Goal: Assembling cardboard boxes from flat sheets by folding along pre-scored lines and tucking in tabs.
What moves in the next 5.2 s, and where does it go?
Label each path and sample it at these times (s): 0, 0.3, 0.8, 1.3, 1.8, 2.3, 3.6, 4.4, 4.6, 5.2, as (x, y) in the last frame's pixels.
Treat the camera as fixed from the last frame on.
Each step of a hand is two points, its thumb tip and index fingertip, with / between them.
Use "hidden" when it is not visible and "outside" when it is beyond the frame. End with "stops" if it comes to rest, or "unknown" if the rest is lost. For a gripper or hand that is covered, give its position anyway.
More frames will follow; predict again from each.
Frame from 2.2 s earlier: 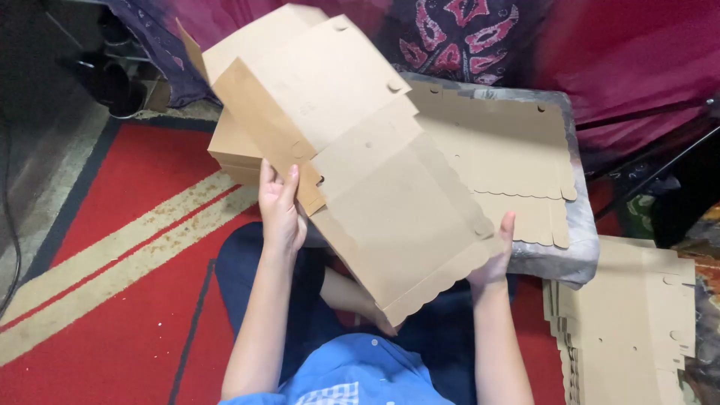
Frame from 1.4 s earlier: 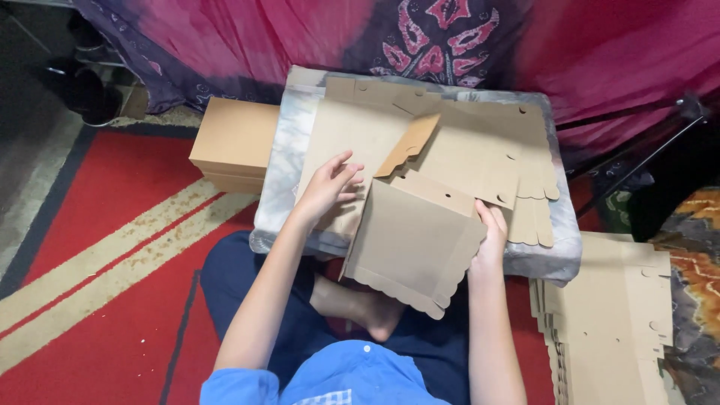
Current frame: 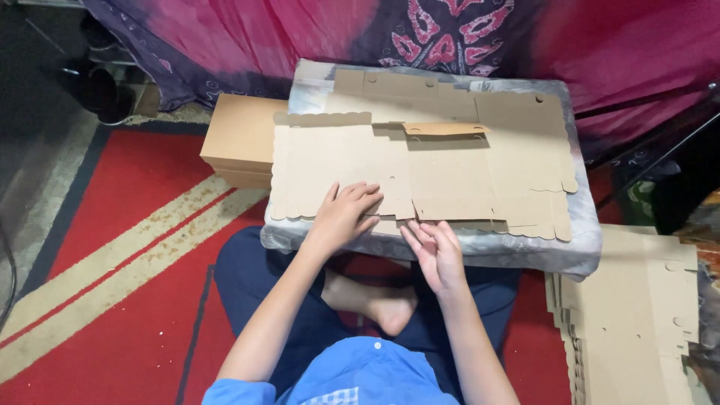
die-cut cardboard box blank with scalloped edges: (388, 169) (380, 165) (361, 157) (359, 154) (361, 145) stops
left hand: (375, 222)/(380, 199) (360, 193)/(368, 190) (338, 213)/(357, 195) (381, 226)/(381, 187) (389, 200)/(386, 176) (383, 183)/(370, 193) (398, 204)/(409, 199) (390, 194)/(394, 182) (387, 195)/(400, 183) (382, 187)/(385, 186)
right hand: (423, 229)/(429, 216) (467, 228)/(493, 214) (437, 231)/(437, 207) (430, 232)/(436, 202) (440, 211)/(439, 179) (440, 201)/(443, 186) (418, 205)/(418, 191) (433, 197)/(433, 180) (431, 199)/(430, 180) (438, 198)/(442, 192)

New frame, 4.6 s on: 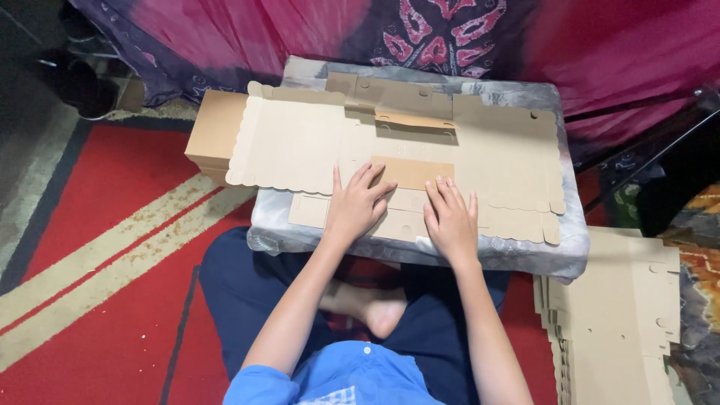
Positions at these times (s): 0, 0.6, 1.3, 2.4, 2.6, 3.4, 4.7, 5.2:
die-cut cardboard box blank with scalloped edges: (353, 149) (352, 149) (353, 149) (389, 162) (392, 163) (396, 155) stops
left hand: (381, 200)/(394, 188) (376, 192)/(379, 191) (379, 196)/(382, 191) (380, 216)/(382, 192) (386, 211)/(387, 192) (389, 182)/(380, 161) (388, 203)/(386, 201) (383, 198)/(380, 195)
right hand: (425, 204)/(425, 184) (432, 203)/(436, 196) (425, 202)/(425, 190) (474, 215)/(483, 205) (449, 213)/(467, 197) (407, 204)/(409, 192) (403, 211)/(401, 196) (411, 207)/(410, 197)

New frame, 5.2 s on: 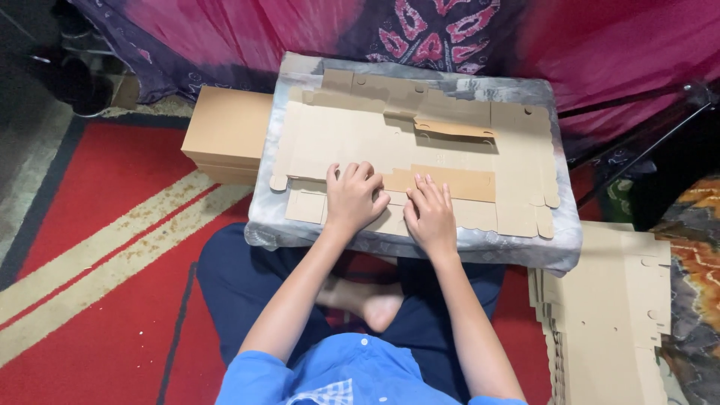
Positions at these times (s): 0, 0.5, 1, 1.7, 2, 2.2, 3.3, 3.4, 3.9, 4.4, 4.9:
die-cut cardboard box blank with scalloped edges: (394, 149) (400, 148) (418, 152) (419, 149) (419, 148) (422, 150) stops
left hand: (381, 191)/(378, 189) (364, 183)/(361, 183) (380, 188)/(381, 185) (355, 181)/(360, 181) (355, 185)/(364, 172) (363, 195)/(370, 184) (342, 192)/(341, 184) (350, 193)/(350, 186) (346, 193)/(347, 188) (366, 193)/(366, 191) (320, 199)/(318, 174)
right hand: (408, 201)/(407, 191) (410, 202)/(414, 188) (432, 198)/(438, 189) (393, 199)/(403, 174) (388, 199)/(389, 182) (393, 197)/(395, 187) (397, 200)/(393, 188) (393, 200)/(388, 187) (396, 203)/(387, 189) (387, 206)/(375, 188) (390, 202)/(390, 187)

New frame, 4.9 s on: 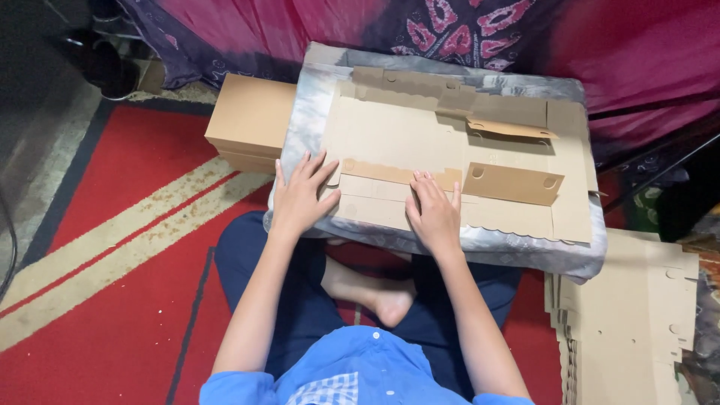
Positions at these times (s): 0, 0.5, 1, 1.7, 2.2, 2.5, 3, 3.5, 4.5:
die-cut cardboard box blank with scalloped edges: (450, 149) (452, 151) (447, 153) (444, 151) (447, 150) (450, 149) (453, 152) (455, 150) (381, 146)
left hand: (338, 192)/(338, 166) (330, 199)/(339, 183) (340, 188)/(337, 170) (328, 195)/(328, 195) (332, 194)/(335, 192) (338, 195)/(339, 189) (383, 197)/(387, 183) (395, 181)/(394, 177) (381, 187)/(401, 167)
right hand: (410, 198)/(411, 183) (420, 199)/(422, 191) (365, 209)/(369, 186) (349, 207)/(346, 189) (350, 207)/(345, 186) (370, 209)/(372, 188) (401, 213)/(399, 192) (452, 204)/(452, 179) (418, 193)/(408, 175)

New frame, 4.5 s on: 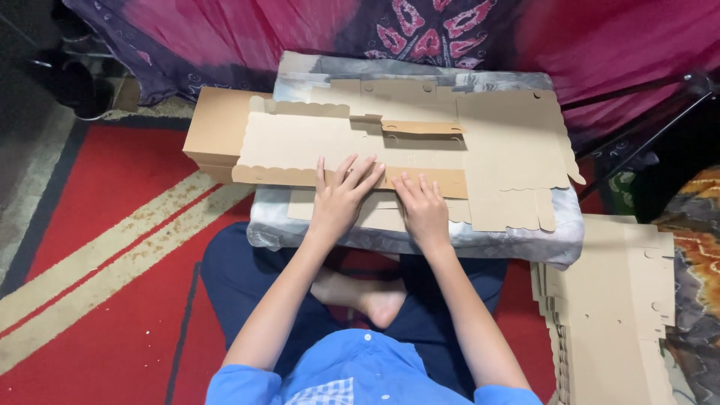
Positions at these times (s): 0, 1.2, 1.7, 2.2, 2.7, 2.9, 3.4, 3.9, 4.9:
die-cut cardboard box blank with scalloped edges: (362, 150) (337, 147) (336, 147) (335, 148) (333, 147) (336, 149) (341, 150) (334, 150) (331, 153)
left hand: (365, 190)/(383, 169) (355, 200)/(352, 185) (351, 206)/(357, 204) (344, 206)/(360, 205) (357, 215)/(363, 196) (365, 218)/(367, 190) (398, 139)/(401, 120) (392, 130)/(399, 111) (382, 126)/(394, 113)
right hand: (402, 193)/(391, 177) (457, 247)/(453, 205) (460, 216)/(459, 202) (457, 200)/(455, 195) (443, 195)/(451, 181) (459, 199)/(465, 163) (462, 200)/(465, 163) (450, 127)/(449, 109) (448, 123)/(444, 111)

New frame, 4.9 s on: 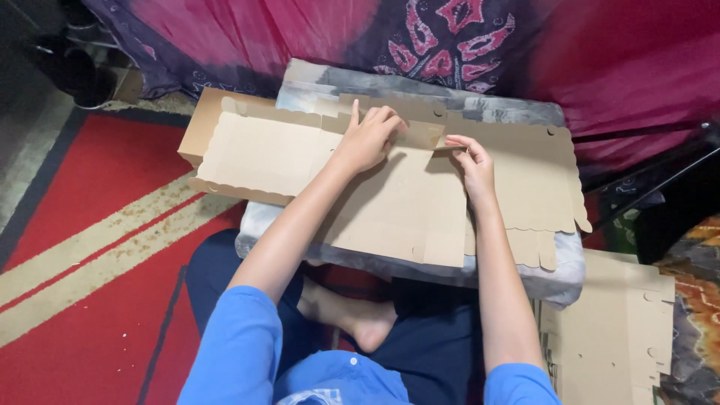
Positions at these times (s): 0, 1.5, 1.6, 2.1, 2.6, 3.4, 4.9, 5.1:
left hand: (385, 145)/(398, 134) (348, 248)/(357, 244) (347, 249)/(357, 243) (349, 241)/(355, 238) (355, 232)/(363, 227) (397, 221)/(401, 217) (407, 218)/(411, 221) (408, 221)/(412, 223)
right hand: (453, 148)/(450, 135) (448, 251)/(452, 237) (452, 243)/(452, 235) (442, 240)/(434, 228) (435, 228)/(433, 219) (421, 220)/(418, 233) (424, 229)/(420, 237) (424, 224)/(422, 235)

